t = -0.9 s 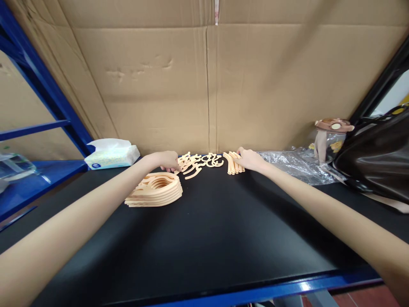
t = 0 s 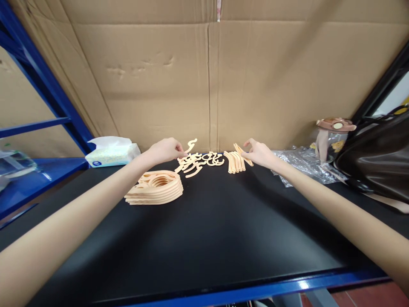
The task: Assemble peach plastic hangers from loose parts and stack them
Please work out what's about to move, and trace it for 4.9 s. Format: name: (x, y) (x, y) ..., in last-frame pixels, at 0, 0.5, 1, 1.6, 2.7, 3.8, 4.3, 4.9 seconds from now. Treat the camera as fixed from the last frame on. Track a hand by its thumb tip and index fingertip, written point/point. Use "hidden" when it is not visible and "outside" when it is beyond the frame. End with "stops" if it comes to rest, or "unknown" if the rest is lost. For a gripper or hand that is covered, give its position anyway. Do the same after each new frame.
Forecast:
peach notched hanger end piece: (190, 146) (215, 186) (210, 203) stops
peach notched hanger end piece: hidden hidden hidden (189, 159) (220, 187) (212, 194) (209, 193) (205, 195)
peach curved hanger arm: (242, 156) (238, 175) (234, 185) (235, 184) (245, 190) stops
peach curved hanger arm: (245, 153) (240, 170) (237, 181) (238, 181) (246, 186) stops
left hand: (189, 157)/(182, 160) (206, 199)/(201, 204) (200, 215)/(192, 215) (188, 161)/(186, 163) (212, 192)/(204, 202) (199, 208)/(213, 203) (202, 194)/(204, 194) (214, 163)/(212, 159)
right hand: (242, 154)/(244, 147) (244, 177)/(238, 165) (243, 188)/(234, 177) (241, 188)/(234, 177) (233, 185)/(231, 169) (225, 195)/(221, 191) (225, 198)/(218, 193) (230, 196)/(224, 189)

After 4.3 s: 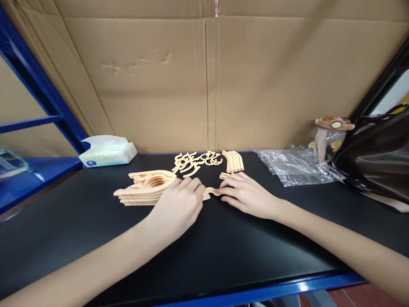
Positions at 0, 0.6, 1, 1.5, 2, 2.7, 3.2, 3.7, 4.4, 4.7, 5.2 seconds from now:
peach notched hanger end piece: (206, 194) (202, 196) (202, 196) hidden hidden (208, 191) (206, 184) (204, 187) stops
peach curved hanger arm: (243, 191) (243, 191) (243, 191) (243, 191) (243, 191) (243, 191) (243, 191) (231, 204) (207, 231) (208, 215) (210, 205)
peach plastic hanger hook: (206, 157) (209, 152) (210, 149) (226, 155) (224, 199) (241, 174) (237, 180) (237, 177) (231, 175) (233, 179) (229, 174)
left hand: (199, 194)/(201, 195) (211, 163)/(210, 158) (211, 160)/(209, 157) (227, 175)/(227, 177) (220, 210)/(228, 208) (199, 203)/(203, 204) (202, 205)/(210, 188) (228, 230)/(241, 218) (221, 219)/(206, 217) (210, 216)/(209, 215) (217, 207)/(213, 204)
right hand: (223, 198)/(216, 194) (228, 196)/(221, 190) (228, 196)/(223, 190) (237, 172)/(235, 168) (228, 194)/(222, 188) (242, 168)/(240, 179) (237, 175)/(235, 188) (237, 170)/(237, 178) (232, 172)/(230, 178) (231, 176)/(232, 176) (230, 180)/(225, 165)

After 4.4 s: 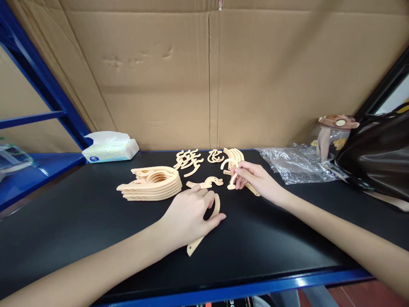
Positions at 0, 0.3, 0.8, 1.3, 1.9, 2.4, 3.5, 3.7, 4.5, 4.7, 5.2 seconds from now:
peach curved hanger arm: (208, 225) (210, 209) (212, 200) (213, 200) (217, 205) (217, 204) (215, 202) (216, 202) (208, 214) (204, 221) (195, 226)
peach curved hanger arm: (247, 184) (247, 184) (247, 184) hidden hidden hidden hidden hidden hidden hidden (234, 174)
peach plastic hanger hook: (233, 171) (235, 174) (231, 170) (229, 172) (228, 178) (229, 175) (232, 174) (232, 174) (228, 181) (228, 185) (224, 182)
left hand: (222, 214)/(208, 212) (211, 211)/(211, 210) (218, 202)/(215, 200) (218, 203)/(215, 204) (221, 209)/(219, 208) (220, 208)/(217, 206) (221, 203)/(215, 209) (222, 203)/(214, 210) (226, 208)/(223, 214) (226, 212)/(222, 219) (226, 206)/(220, 212)
right hand: (234, 169)/(232, 174) (233, 172)/(233, 172) (232, 176)/(227, 161) (229, 183)/(222, 166) (227, 187)/(219, 174) (226, 186)/(223, 169) (228, 186)/(224, 165) (228, 186)/(224, 165) (225, 195)/(217, 172) (226, 200)/(216, 177) (233, 175)/(230, 173)

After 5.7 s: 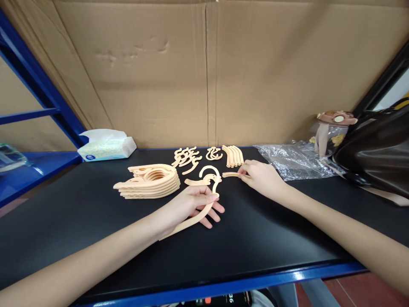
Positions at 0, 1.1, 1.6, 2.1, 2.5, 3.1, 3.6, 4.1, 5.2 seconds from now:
peach curved hanger arm: (191, 221) (190, 218) (189, 218) (191, 216) (196, 215) (205, 209) (207, 207) (214, 214) (234, 202)
peach curved hanger arm: (236, 175) (228, 192) (227, 195) (223, 199) (225, 200) (232, 196) (229, 186) (224, 173) (230, 185)
peach plastic hanger hook: (216, 174) (214, 173) (216, 174) (216, 173) (218, 176) (223, 179) (224, 182) (223, 184) (235, 191)
left hand: (221, 195)/(218, 204) (216, 187)/(224, 197) (221, 192)/(224, 194) (221, 194)/(223, 194) (221, 193)/(221, 205) (226, 206)/(212, 217) (224, 206)/(213, 220) (226, 217)/(212, 222) (215, 203)/(219, 196)
right hand: (240, 173)/(242, 177) (229, 195)/(230, 196) (225, 199)/(230, 197) (223, 202)/(229, 203) (222, 203)/(233, 204) (223, 205)/(236, 197) (222, 205)/(229, 183) (226, 188)/(229, 191) (245, 183)/(239, 185)

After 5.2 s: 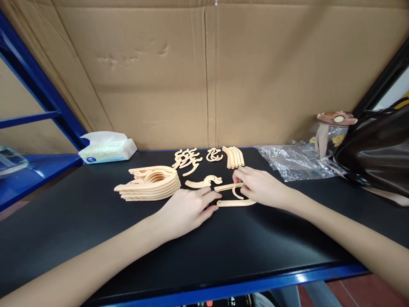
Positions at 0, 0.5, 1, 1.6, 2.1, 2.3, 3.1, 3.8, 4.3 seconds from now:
peach notched hanger end piece: (204, 182) (208, 181) (209, 180) (209, 185) (212, 191) (212, 192) (212, 195) (211, 201) (214, 205)
peach curved hanger arm: (235, 203) (232, 205) (227, 193) (228, 186) (224, 192) (224, 194) (225, 195) (226, 198) (229, 202)
peach curved hanger arm: (231, 186) (223, 187) (239, 176) (247, 158) (243, 155) (242, 155) (238, 162) (234, 173) (235, 177)
peach plastic hanger hook: (236, 193) (238, 187) (241, 180) (243, 165) (237, 163) (237, 162) (234, 170) (231, 178) (229, 179)
left hand: (216, 205)/(220, 197) (203, 188)/(204, 183) (198, 183)/(207, 175) (213, 191)/(204, 186) (209, 195)/(206, 200) (211, 196)/(209, 201) (218, 200)/(208, 203) (215, 204)/(206, 204) (216, 205)/(206, 208)
right hand: (245, 184)/(240, 187) (226, 209)/(227, 206) (228, 196)/(232, 197) (231, 188)/(231, 191) (225, 195)/(228, 197) (225, 197)/(228, 199) (225, 198)/(228, 200) (225, 202)/(230, 205) (227, 207)/(229, 207)

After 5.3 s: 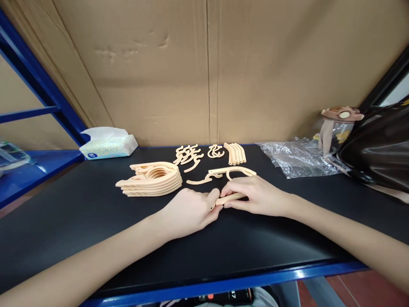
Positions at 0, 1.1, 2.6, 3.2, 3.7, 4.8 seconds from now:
peach notched hanger end piece: (213, 206) (214, 210) (220, 177) (223, 196) (230, 207) (216, 196)
peach curved hanger arm: (232, 197) (237, 201) (235, 193) (241, 208) (236, 211) (225, 216)
peach curved hanger arm: (233, 169) (227, 174) (232, 158) (231, 161) (228, 165) (222, 188)
peach plastic hanger hook: (229, 176) (229, 181) (234, 167) (230, 169) (227, 173) (236, 207)
left hand: (219, 205)/(211, 206) (220, 214)/(212, 215) (209, 193)/(221, 195) (228, 216)/(223, 201) (219, 223)/(234, 209) (213, 193)/(207, 188)
right hand: (227, 205)/(226, 201) (232, 174)/(233, 181) (244, 169)/(236, 166) (241, 171)/(233, 169) (237, 173)/(229, 173) (228, 201)/(226, 199)

